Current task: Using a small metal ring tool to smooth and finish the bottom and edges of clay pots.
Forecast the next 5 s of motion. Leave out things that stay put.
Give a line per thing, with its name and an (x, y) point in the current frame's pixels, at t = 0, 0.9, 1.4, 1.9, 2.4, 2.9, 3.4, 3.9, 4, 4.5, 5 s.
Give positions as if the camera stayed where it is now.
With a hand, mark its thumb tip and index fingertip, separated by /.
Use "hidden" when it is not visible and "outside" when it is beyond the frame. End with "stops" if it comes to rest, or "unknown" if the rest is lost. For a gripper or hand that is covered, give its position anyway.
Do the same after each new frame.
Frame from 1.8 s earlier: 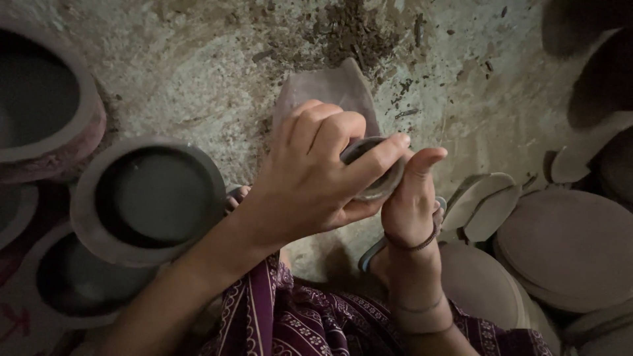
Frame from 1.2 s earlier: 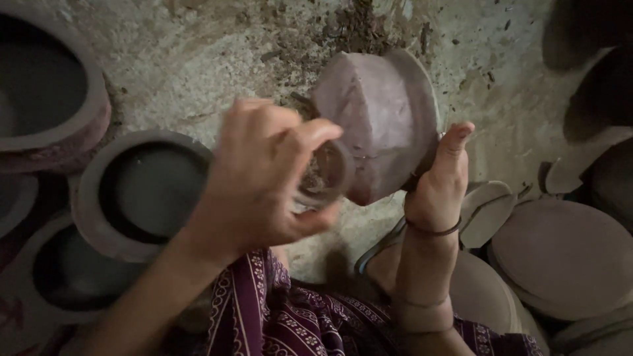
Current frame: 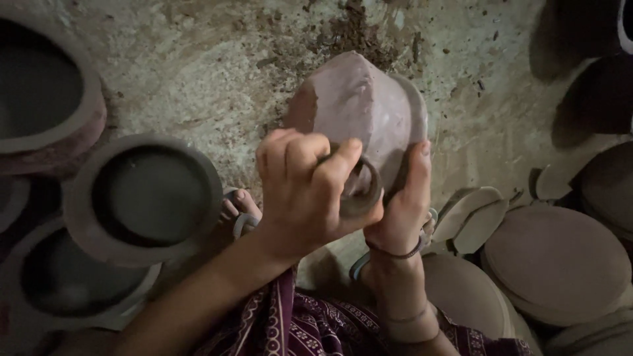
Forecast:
pinkish-brown clay pot with foot ring: (358, 124) (346, 137) (344, 126) (361, 125) (374, 130) (343, 150) (345, 140) (355, 137) (353, 132) (347, 132) (312, 155)
small metal ring tool: (354, 186) (293, 4) (337, 219) (368, 173) (353, 188) (297, 61) outside (320, 142) (327, 157) (360, 170) (334, 150)
left hand: (376, 184)/(354, 144) (292, 23)/(305, 18) (346, 200)/(346, 188) (390, 178)/(370, 128) (366, 195)/(350, 154) (316, 68)/(316, 40) (257, 32)/outside (343, 160)/(334, 100) (358, 179)/(338, 112) (374, 191)/(371, 133) (280, 107)/(297, 102)
right hand: (431, 143)/(382, 124) (402, 170)/(375, 171) (426, 124)/(396, 106) (417, 150)/(374, 139) (425, 146)/(391, 125) (422, 187)/(375, 180) (399, 213)/(390, 184) (447, 159)/(372, 145) (454, 163)/(371, 141) (455, 194)/(382, 187) (384, 235)/(388, 218)

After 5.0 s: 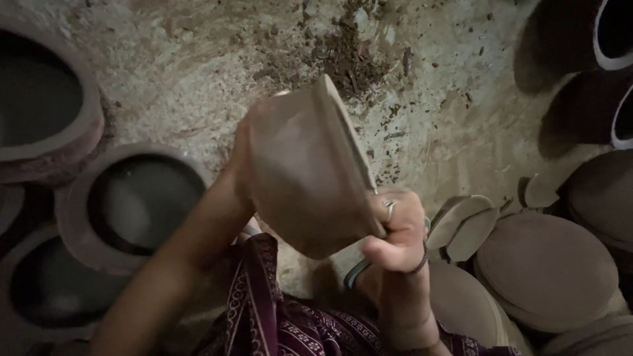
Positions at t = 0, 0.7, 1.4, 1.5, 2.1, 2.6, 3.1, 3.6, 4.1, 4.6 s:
pinkish-brown clay pot with foot ring: (312, 168) (342, 127) (342, 124) (344, 122) (330, 118) (317, 118) (324, 118) (324, 116) (336, 119) (336, 119)
small metal ring tool: (333, 164) (301, 139) hidden hidden hidden hidden hidden hidden hidden hidden
left hand: (281, 121)/(297, 117) (309, 150)/(306, 108) (364, 159)/(387, 122) (376, 145)/(394, 111) (341, 127)/(355, 99) (308, 50)/(314, 48) (345, 73)/(352, 51) (286, 81)/(285, 60) (375, 86)/(386, 62) (305, 74)/(308, 65)
right hand: (381, 248)/(385, 230) (404, 119)/(364, 107) (410, 94)/(369, 91) (409, 93)/(368, 91) (384, 85)/(357, 85) (372, 93)/(352, 90) (384, 97)/(355, 90) (390, 96)/(360, 94) (394, 98)/(369, 94) (399, 107)/(374, 104)

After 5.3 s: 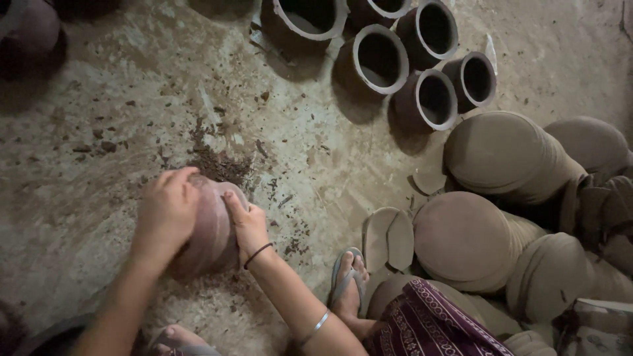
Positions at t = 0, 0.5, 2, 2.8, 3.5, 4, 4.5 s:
pinkish-brown clay pot with foot ring: (203, 227) (196, 215) (181, 221) (181, 249) (176, 253) (184, 241) (154, 251)
small metal ring tool: hidden hidden (210, 242) (130, 202) (103, 206) (52, 220) (51, 204)
left hand: (192, 184)/(191, 167) (145, 224)/(138, 206) (212, 250)/(213, 226) (152, 207)/(130, 173) (139, 209)/(117, 184) (83, 206)/(83, 189) (44, 235)/(60, 181)
right hand: (231, 193)/(220, 197) (244, 185)/(226, 191) (290, 207)/(220, 219) (298, 233)/(212, 248) (297, 237)/(208, 251) (291, 251)/(262, 249) (283, 227)/(218, 240)

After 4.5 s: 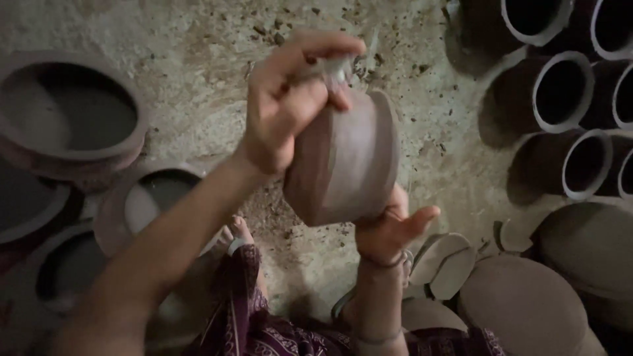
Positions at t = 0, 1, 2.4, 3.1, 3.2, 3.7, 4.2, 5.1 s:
pinkish-brown clay pot with foot ring: (340, 156) (352, 154) (362, 155) (396, 156) (388, 157) (359, 158) (358, 169) (332, 149)
small metal ring tool: (334, 68) (336, 114) (340, 85) (317, 134) (347, 171) (289, 155) (251, 105) (283, 82)
left hand: (316, 90)/(350, 53) (336, 130)/(332, 79) (352, 109)/(350, 77) (317, 159)/(315, 107) (337, 195)/(352, 143) (286, 186)/(289, 134) (259, 117)/(264, 116) (279, 105)/(301, 88)
right hand: (439, 209)/(363, 181) (439, 219)/(364, 182) (433, 176)/(409, 149) (446, 186)/(438, 157) (454, 190)/(447, 160) (422, 236)/(426, 211) (398, 189)/(395, 163) (396, 171)/(375, 138)

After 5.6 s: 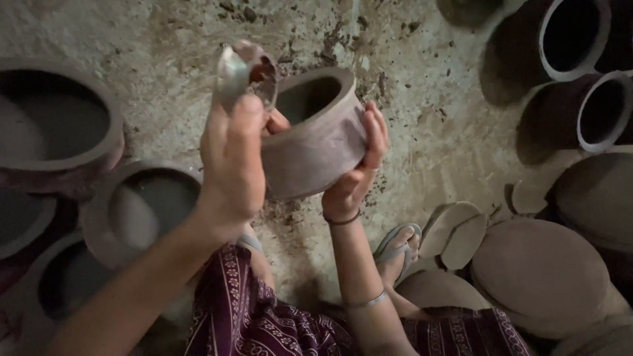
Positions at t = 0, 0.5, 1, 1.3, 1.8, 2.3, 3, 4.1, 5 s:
pinkish-brown clay pot with foot ring: (307, 133) (329, 187) (348, 144) (348, 150) (330, 137) hidden hidden hidden hidden
small metal ring tool: (246, 76) (241, 88) (275, 114) (301, 140) (283, 123) (258, 130) (278, 116) (284, 109) (321, 120)
left hand: (248, 102)/(265, 82) (213, 87)/(281, 98) (248, 122)/(289, 94) (287, 139)/(298, 118) (291, 139)/(283, 103) (273, 140)/(263, 115) (288, 121)/(277, 102) (293, 116)/(291, 97) (321, 135)/(329, 115)
right hand: (347, 180)/(368, 115) (363, 142)/(330, 120) (361, 158)/(334, 136) (389, 143)/(362, 118) (388, 129)/(360, 104) unknown

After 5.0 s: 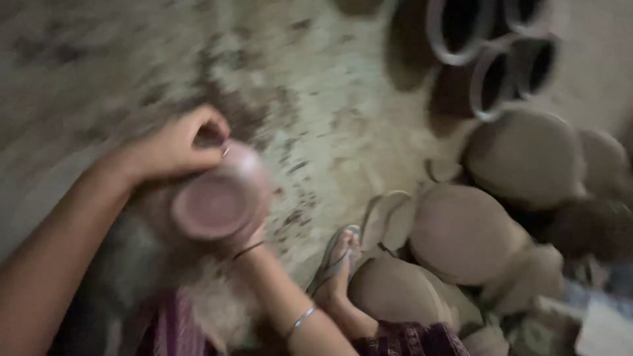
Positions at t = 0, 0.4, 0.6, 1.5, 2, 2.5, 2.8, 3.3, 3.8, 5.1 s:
small metal ring tool: (213, 140) (202, 166) (135, 173) outside hidden hidden outside (274, 313) (260, 319) (288, 252)
left hand: (215, 157)/(221, 132) (208, 181)/(216, 159) (147, 187)/(156, 161) unknown

